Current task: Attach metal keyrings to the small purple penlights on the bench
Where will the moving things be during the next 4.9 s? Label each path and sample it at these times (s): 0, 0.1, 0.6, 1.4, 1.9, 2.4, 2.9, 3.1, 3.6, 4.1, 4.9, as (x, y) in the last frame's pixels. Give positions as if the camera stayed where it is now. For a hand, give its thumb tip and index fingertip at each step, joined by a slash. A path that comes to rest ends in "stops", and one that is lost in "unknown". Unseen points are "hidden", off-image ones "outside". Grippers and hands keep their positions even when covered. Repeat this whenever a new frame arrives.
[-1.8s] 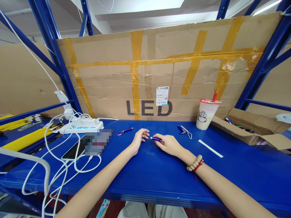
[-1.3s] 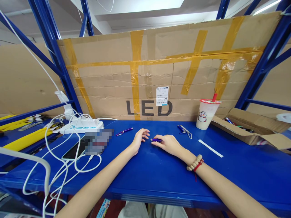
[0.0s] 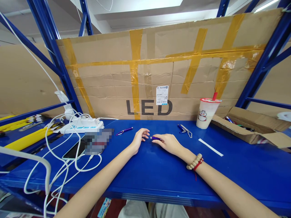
small purple penlight: (156, 139) (156, 139) (156, 139) (156, 140) (157, 140) (157, 138) (168, 130) (172, 128) (179, 128) stops
small purple penlight: (127, 130) (127, 130) (127, 130) (127, 130) (127, 130) (127, 130) (126, 131) (129, 130) (147, 139) (154, 135) (160, 132)
right hand: (153, 140)/(152, 138) (153, 140)/(152, 138) (153, 141)/(152, 139) (152, 142)/(153, 141) (153, 141)/(152, 141) (155, 138)/(153, 135) (170, 133)/(166, 133) (175, 131)/(172, 131) (164, 136)/(161, 136) (156, 134)/(153, 137) (158, 132)/(156, 131)

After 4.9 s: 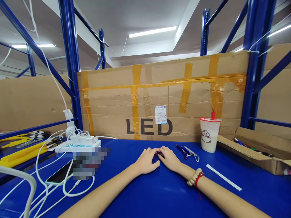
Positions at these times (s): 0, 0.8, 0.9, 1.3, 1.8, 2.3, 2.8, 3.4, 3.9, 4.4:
small purple penlight: (159, 153) (157, 156) (158, 157) (157, 158) (158, 159) (157, 157) stops
left hand: (158, 161)/(161, 154) (152, 151)/(152, 155) (152, 150)/(152, 155) (154, 152)/(154, 160) (155, 152)/(154, 160) (144, 143)/(149, 149) stops
right hand: (158, 153)/(155, 153) (155, 156)/(154, 156) (155, 156)/(154, 157) (153, 160)/(155, 158) (152, 159)/(155, 158) (153, 159)/(154, 158) (154, 155)/(153, 155) stops

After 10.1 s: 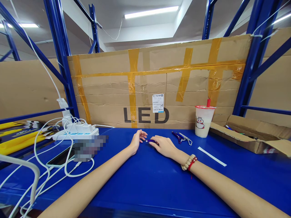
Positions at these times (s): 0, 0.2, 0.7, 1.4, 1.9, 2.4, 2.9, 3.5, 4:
small purple penlight: (151, 141) (152, 141) (153, 142) (161, 135) hidden hidden hidden hidden hidden
small purple penlight: (180, 136) (180, 136) (180, 136) (180, 136) (175, 136) (172, 135) (168, 135) (153, 140) (157, 145)
metal keyring clips: (187, 139) (187, 139) (187, 139) (187, 139) (187, 139) (187, 139) (188, 143) (172, 142) (158, 141)
left hand: (142, 129)/(147, 135) (142, 130)/(147, 135) (141, 130)/(147, 135) (141, 130)/(146, 135) (142, 130)/(146, 135) (141, 131)/(146, 135) (141, 129)/(146, 135) (150, 138)/(153, 135) (155, 142)/(157, 140)
right hand: (150, 142)/(150, 142) (150, 142)/(151, 142) (149, 144)/(151, 143) (165, 139)/(161, 137) (166, 138)/(169, 139) (165, 138)/(172, 131) (168, 136)/(169, 134) (152, 143)/(149, 136) (158, 139)/(158, 138)

